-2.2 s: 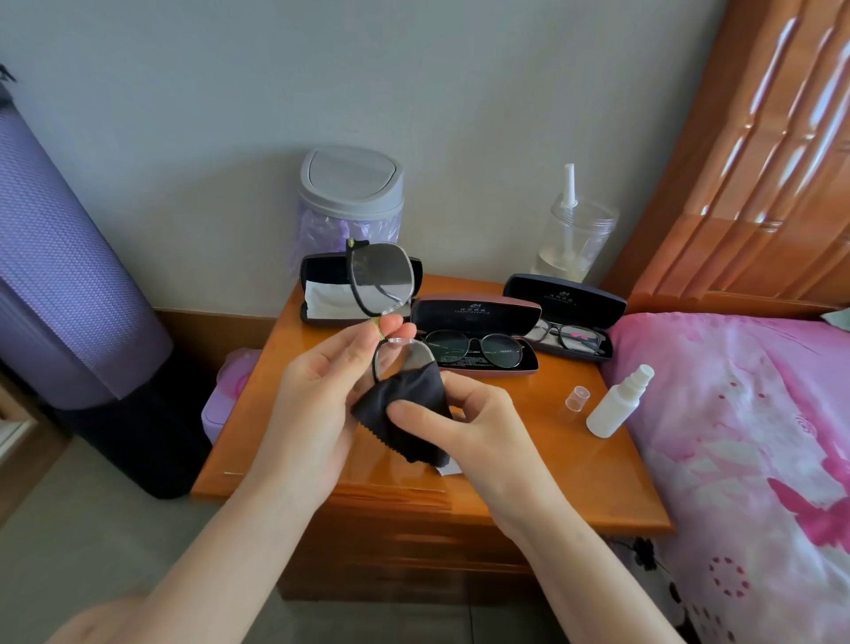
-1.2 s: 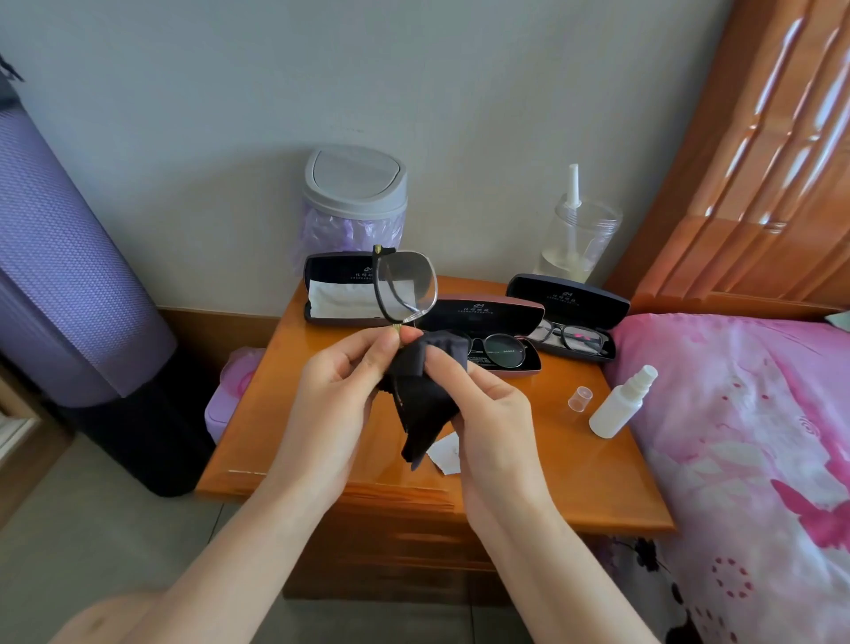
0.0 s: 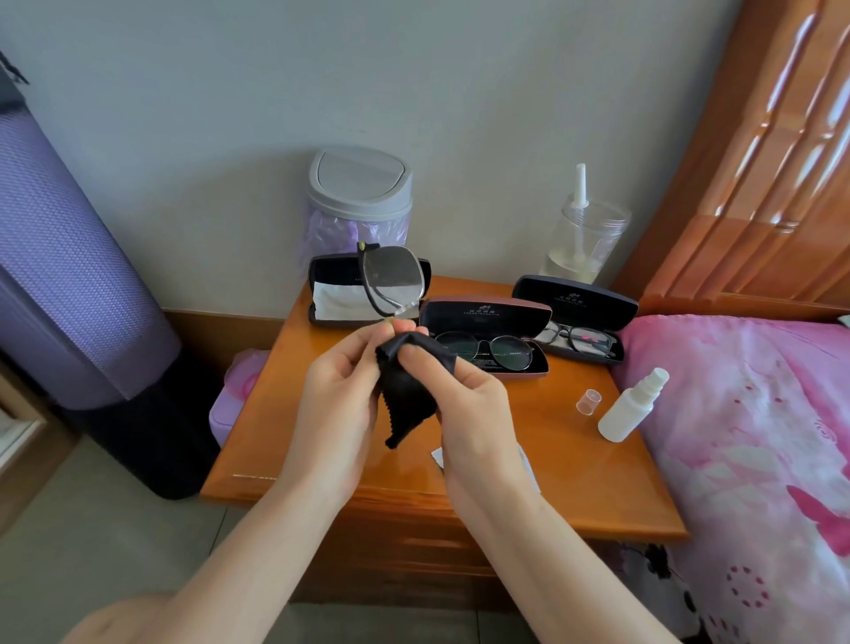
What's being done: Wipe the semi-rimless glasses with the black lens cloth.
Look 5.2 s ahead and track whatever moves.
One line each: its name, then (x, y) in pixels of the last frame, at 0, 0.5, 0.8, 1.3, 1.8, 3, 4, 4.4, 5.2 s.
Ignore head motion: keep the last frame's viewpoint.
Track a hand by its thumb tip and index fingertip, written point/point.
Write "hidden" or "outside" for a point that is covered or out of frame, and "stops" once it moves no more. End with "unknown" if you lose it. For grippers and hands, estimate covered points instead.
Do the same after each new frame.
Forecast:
semi-rimless glasses: (396, 313) (382, 315) (390, 318) (415, 326) (404, 325) (413, 332) (413, 333) (394, 323) (395, 324)
black lens cloth: (405, 385) (407, 401) (433, 406) (422, 399) (432, 394) (432, 406) (430, 407) (429, 425) (427, 411)
left hand: (385, 335)/(414, 325) (364, 325)/(396, 323) (375, 332)/(407, 322) (399, 345)/(430, 343) (390, 338)/(423, 334) (398, 351)/(432, 346) (400, 352)/(423, 344) (378, 339)/(405, 330) (382, 341)/(409, 334)
right hand: (406, 351)/(398, 343) (381, 401)/(378, 406) (404, 404)/(396, 403) (414, 375)/(400, 375) (446, 365)/(419, 369) (414, 372)/(400, 365) (425, 379)/(399, 368) (405, 413)/(394, 413) (441, 372)/(406, 378)

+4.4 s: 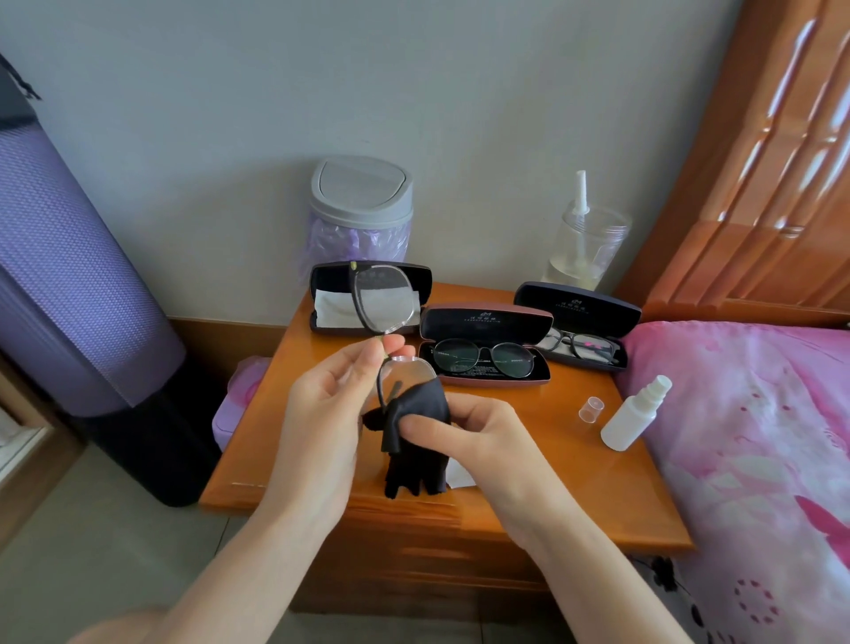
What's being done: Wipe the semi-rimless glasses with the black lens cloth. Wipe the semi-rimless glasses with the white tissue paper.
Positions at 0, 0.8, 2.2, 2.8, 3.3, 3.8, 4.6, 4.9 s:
semi-rimless glasses: (390, 331) (392, 332) (384, 334) (385, 335) (391, 338) (403, 344) stops
black lens cloth: (414, 436) (413, 421) (525, 430) (518, 428) stops
white tissue cloth: (460, 475) (460, 475) (460, 475) (497, 479) (493, 477) (465, 394) (405, 423) (403, 427)
left hand: (374, 347)/(402, 338) (379, 349)/(406, 342) (370, 344)/(395, 345) (370, 346)/(396, 345) (374, 348)/(401, 346) (390, 352)/(420, 351) stops
right hand: (402, 421)/(391, 421) (438, 380)/(404, 386) (521, 406)/(506, 378) (483, 463)/(495, 463) (505, 419)/(502, 425) (514, 342)/(494, 348) (432, 397)/(451, 355) (416, 400)/(407, 408)

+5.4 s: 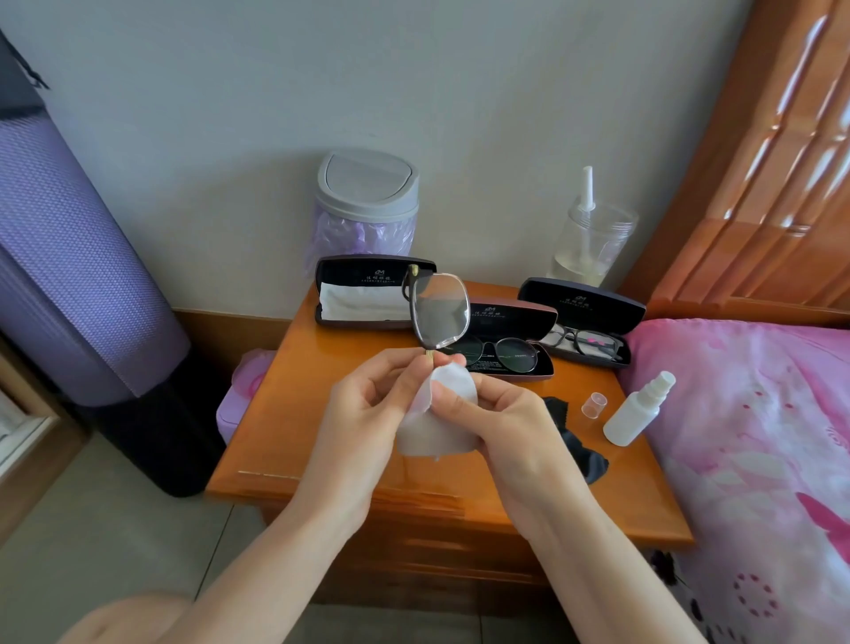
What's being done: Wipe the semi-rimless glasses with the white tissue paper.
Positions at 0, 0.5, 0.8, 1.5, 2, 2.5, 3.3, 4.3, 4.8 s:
semi-rimless glasses: (437, 343) (462, 338) (447, 336) (446, 341) (435, 334) (458, 322) (430, 336) (429, 334) (411, 331)
white tissue cloth: (436, 416) (462, 404) (453, 404) (455, 398) (430, 418) (451, 386) (442, 402) (447, 402) (456, 390)
left hand: (430, 358)/(457, 350) (443, 378)/(457, 361) (425, 362)/(438, 352) (445, 370)/(450, 358) (425, 345)/(434, 358) (409, 347)/(426, 324) (419, 355)/(441, 340) (422, 352)/(446, 346) (412, 345)/(444, 339)
right hand: (438, 389)/(421, 380) (454, 385)/(443, 379) (444, 387)/(429, 376) (462, 365)/(426, 379) (415, 393)/(411, 388) (461, 367)/(436, 361) (445, 380)/(416, 374) (441, 373)/(417, 370) (466, 366)/(429, 367)

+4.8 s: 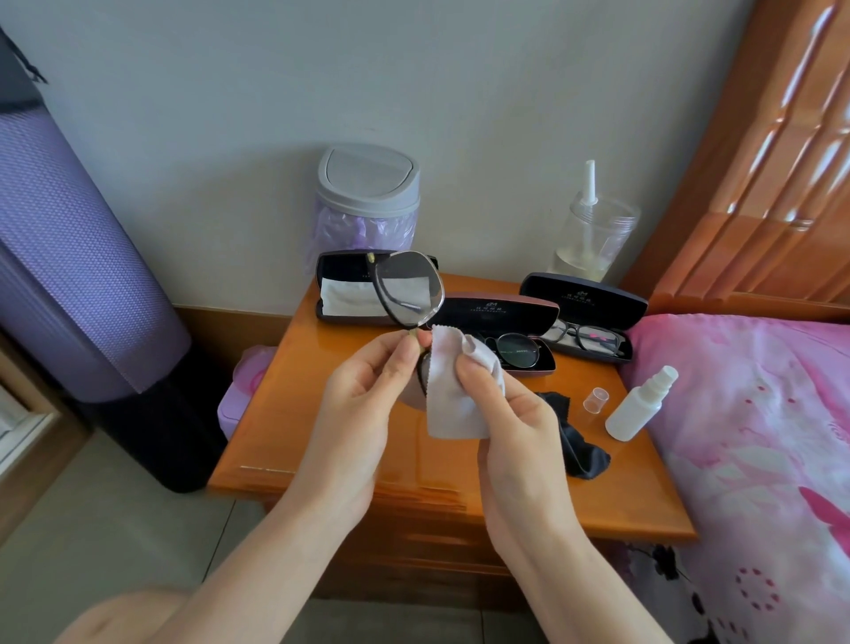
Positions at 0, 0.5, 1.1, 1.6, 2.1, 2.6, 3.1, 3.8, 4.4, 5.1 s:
semi-rimless glasses: (413, 325) (438, 334) (423, 333) (402, 320) (424, 330) (420, 331) (401, 323) (435, 334) (408, 329) (438, 337)
white tissue cloth: (458, 384) (450, 397) (462, 397) (451, 418) (435, 426) (427, 420) (437, 430) (439, 408) (430, 430) (440, 412)
left hand: (414, 339)/(447, 333) (429, 350)/(454, 359) (417, 346)/(449, 346) (391, 335)/(422, 332) (420, 349)/(441, 345) (411, 345)/(434, 341) (394, 337)/(423, 334) (430, 350)/(448, 347) (397, 340)/(429, 341) (428, 350)/(448, 352)
right hand: (468, 360)/(432, 362) (447, 373)/(421, 371) (469, 369)/(442, 369) (442, 402)/(424, 407) (429, 387)/(410, 387) (425, 387)/(404, 381) (423, 414)/(414, 403) (443, 369)/(414, 367) (404, 396)/(407, 400) (442, 378)/(421, 375)

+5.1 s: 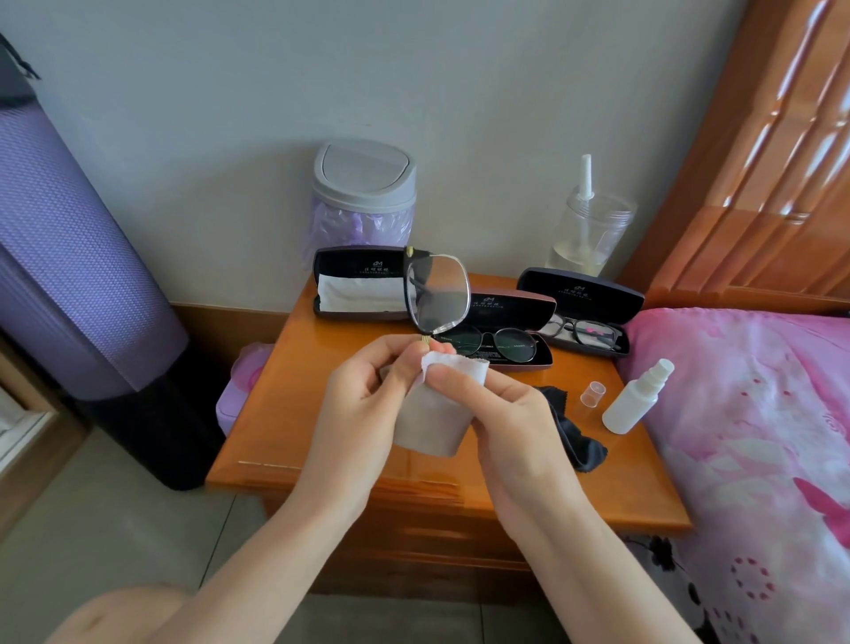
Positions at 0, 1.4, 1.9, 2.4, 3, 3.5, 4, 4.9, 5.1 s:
semi-rimless glasses: (434, 331) (414, 326) (425, 337) (411, 321) (437, 336) (411, 326) (437, 338) stops
white tissue cloth: (437, 405) (432, 416) (437, 422) (436, 430) (445, 410) (435, 430) (446, 411) (436, 415) (441, 409)
left hand: (424, 343)/(445, 345) (404, 338)/(433, 341) (414, 344)/(443, 353) (395, 334)/(422, 328) (430, 347)/(449, 347) (397, 340)/(424, 336) (426, 349)/(451, 351) (416, 344)/(441, 350) (421, 348)/(443, 351)
right hand: (439, 371)/(417, 369) (437, 382)/(416, 385) (422, 389)/(412, 391) (419, 413)/(413, 406) (442, 376)/(417, 374) (419, 411)/(409, 405) (431, 370)/(420, 377) (422, 380)/(410, 383) (436, 370)/(424, 370)

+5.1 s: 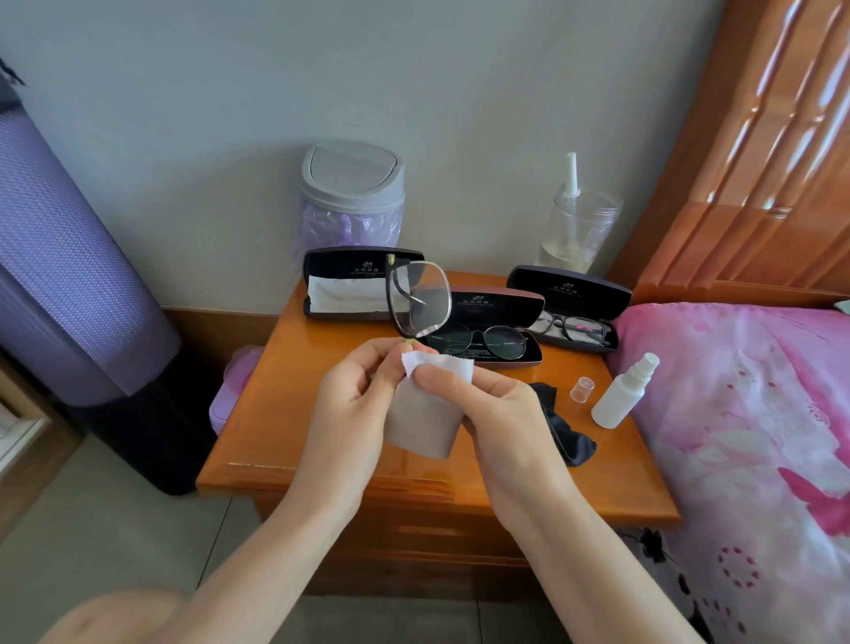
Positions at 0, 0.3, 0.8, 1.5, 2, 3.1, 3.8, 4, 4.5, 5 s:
semi-rimless glasses: (417, 335) (405, 332) (378, 320) (421, 339) (385, 324) (430, 356) (441, 412) (437, 409) (449, 408) (440, 409)
white tissue cloth: (428, 406) (435, 393) (425, 418) (433, 413) (419, 432) (488, 349) (470, 375) (479, 373) (493, 374) (476, 372)
left hand: (405, 346)/(428, 348) (397, 342)/(426, 343) (363, 333)/(395, 329) (414, 353)/(438, 354) (375, 336)/(408, 341) (419, 355)/(446, 369) (446, 383)/(470, 380) (450, 377)/(468, 379) (457, 375)/(476, 344) (455, 383)/(450, 367)
right hand: (421, 367)/(410, 368) (449, 360)/(426, 370) (431, 390)/(410, 399) (439, 373)/(412, 383) (413, 411)/(401, 406) (519, 330)/(491, 321) (446, 379)/(445, 361) (462, 364)/(452, 356) (476, 360)/(463, 354) (470, 354)/(447, 346)

